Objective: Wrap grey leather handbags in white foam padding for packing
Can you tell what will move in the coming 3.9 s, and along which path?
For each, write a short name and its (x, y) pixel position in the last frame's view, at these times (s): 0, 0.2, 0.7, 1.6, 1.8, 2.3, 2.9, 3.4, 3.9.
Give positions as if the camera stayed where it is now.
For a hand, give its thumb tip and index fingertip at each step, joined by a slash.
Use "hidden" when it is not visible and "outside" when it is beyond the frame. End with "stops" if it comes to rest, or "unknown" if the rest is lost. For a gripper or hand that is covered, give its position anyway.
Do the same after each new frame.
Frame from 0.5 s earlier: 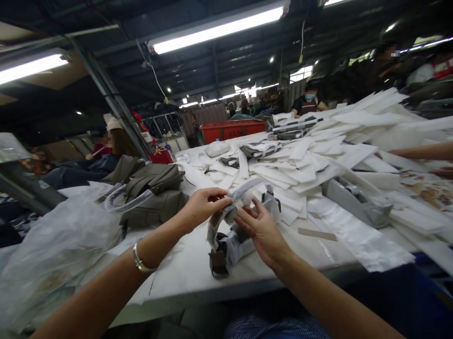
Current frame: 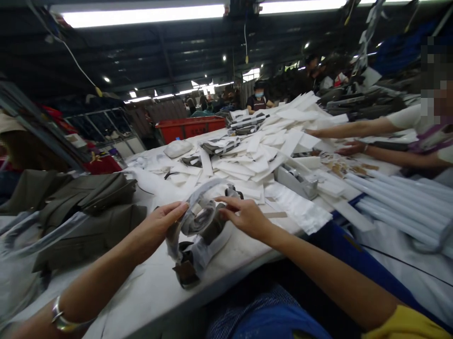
foam-wrapped grey handbag: (207, 240) (208, 233) (210, 238) (209, 237) (207, 237) (213, 237) (213, 239) (217, 237) (223, 238)
coiled grey shoulder strap: (197, 218) (191, 200) (191, 200) hidden hidden hidden hidden hidden hidden
brown cardboard strip: (275, 215) (275, 215) (269, 213) (210, 206) (214, 213) (193, 198) (199, 207) stops
left hand: (191, 204)/(196, 210) (184, 192)/(187, 198) (196, 202)/(200, 206) (202, 207)/(205, 207) (198, 209)/(203, 208) (201, 204)/(181, 184) (202, 207)/(201, 204) (200, 210)/(202, 203) (200, 218)/(201, 198)
right hand: (223, 210)/(219, 204) (266, 209)/(261, 208) (276, 217)/(275, 213) (208, 207)/(207, 209) (212, 202)/(205, 207) (203, 200)/(201, 205) (206, 210)/(203, 208) stops

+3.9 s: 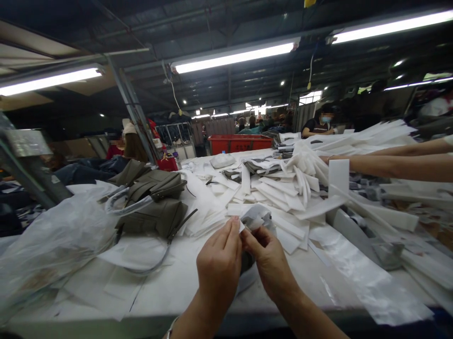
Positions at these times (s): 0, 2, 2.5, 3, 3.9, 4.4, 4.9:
foam-wrapped grey handbag: (247, 266) (259, 252) (250, 257) (237, 269) (238, 264) (252, 264) (243, 263)
brown cardboard strip: (241, 226) (254, 222) (259, 223) (226, 234) (238, 232) (273, 229) (252, 220)
left hand: (237, 235)/(242, 217) (238, 224)/(231, 215) (244, 228)/(239, 217) (244, 232)/(242, 219) (242, 233)/(243, 222) (249, 243)/(247, 227) (241, 236)/(233, 216)
right hand: (242, 229)/(239, 229) (397, 251)/(403, 257) (340, 247)/(335, 250) (247, 231)/(248, 243) (250, 231)/(259, 251) (258, 233)/(255, 213) (264, 225)/(251, 213)

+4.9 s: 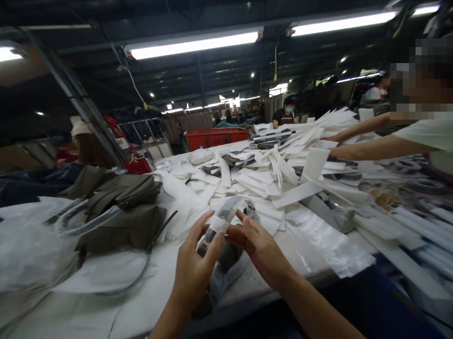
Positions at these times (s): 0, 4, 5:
foam-wrapped grey handbag: (225, 261) (239, 156) (239, 156)
grey leather handbag with gold clasp: (120, 195) (240, 265) (231, 256)
left hand: (221, 234)/(212, 214) (273, 239)/(293, 238) (215, 295)/(216, 253)
right hand: (242, 219)/(230, 208) (258, 282)/(254, 262) (259, 282)/(245, 251)

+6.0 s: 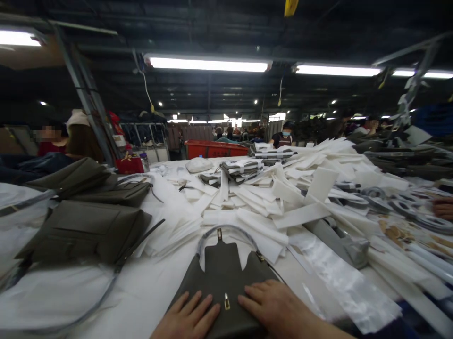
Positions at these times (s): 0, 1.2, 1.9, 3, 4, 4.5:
grey leather handbag with gold clasp: (226, 297) (234, 293) (226, 279) (226, 297) (226, 298) (228, 295)
white foam sheet: hidden (167, 214) (179, 205) (222, 282) (226, 277) (229, 274)
left hand: (196, 335)/(222, 303) outside/(226, 295) (230, 322)/(228, 293) (232, 338)/(223, 302) outside/(224, 313) (229, 297)/(231, 271)
right hand: (253, 327)/(236, 299) (207, 245)/(205, 241) (187, 188)/(190, 190) outside/(209, 292) outside/(217, 310) outside/(222, 301)

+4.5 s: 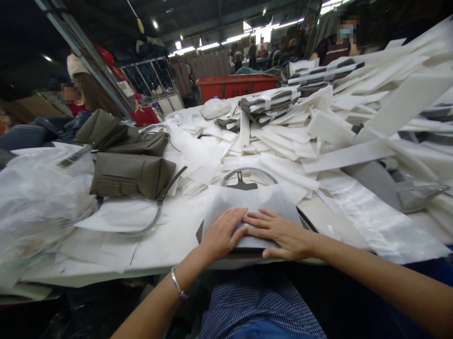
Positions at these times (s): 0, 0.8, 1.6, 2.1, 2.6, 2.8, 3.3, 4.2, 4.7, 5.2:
grey leather handbag with gold clasp: (248, 226) (249, 225) (249, 221) (248, 223) (248, 220) (248, 223) (248, 221) (249, 222) (251, 223) (261, 231)
white foam sheet: (249, 213) (249, 216) (248, 207) (247, 209) (248, 208) (249, 209) (249, 209) (250, 210) (255, 211) (257, 205)
left hand: (249, 227)/(251, 209) (242, 225)/(248, 208) (242, 225)/(247, 207) (243, 225)/(247, 206) (248, 239)/(248, 213) (247, 241)/(248, 215) (247, 238)/(249, 217) (246, 234)/(247, 221) (251, 244)/(250, 223) (247, 232)/(249, 203)
right hand: (263, 256)/(243, 230) (259, 236)/(247, 231) (261, 232)/(246, 224) (263, 233)/(248, 228) (263, 240)/(247, 220) (266, 242)/(248, 219) (266, 239)/(249, 223) (265, 241)/(249, 220) (266, 242)/(252, 224) (266, 233)/(252, 224)

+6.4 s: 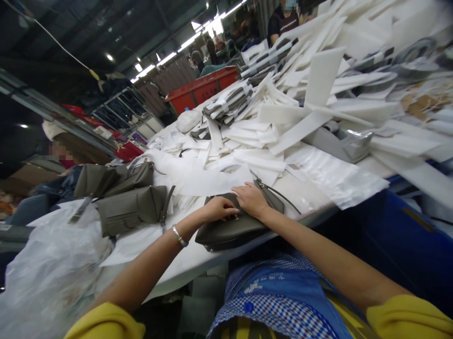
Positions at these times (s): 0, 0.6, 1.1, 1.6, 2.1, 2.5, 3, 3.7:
left hand: (241, 212)/(237, 217) (241, 217)/(237, 215) (240, 222)/(236, 220) (241, 221)/(237, 220) (240, 224)/(236, 223) (237, 214)/(236, 216) (240, 218)/(237, 219) (237, 225)/(234, 224)

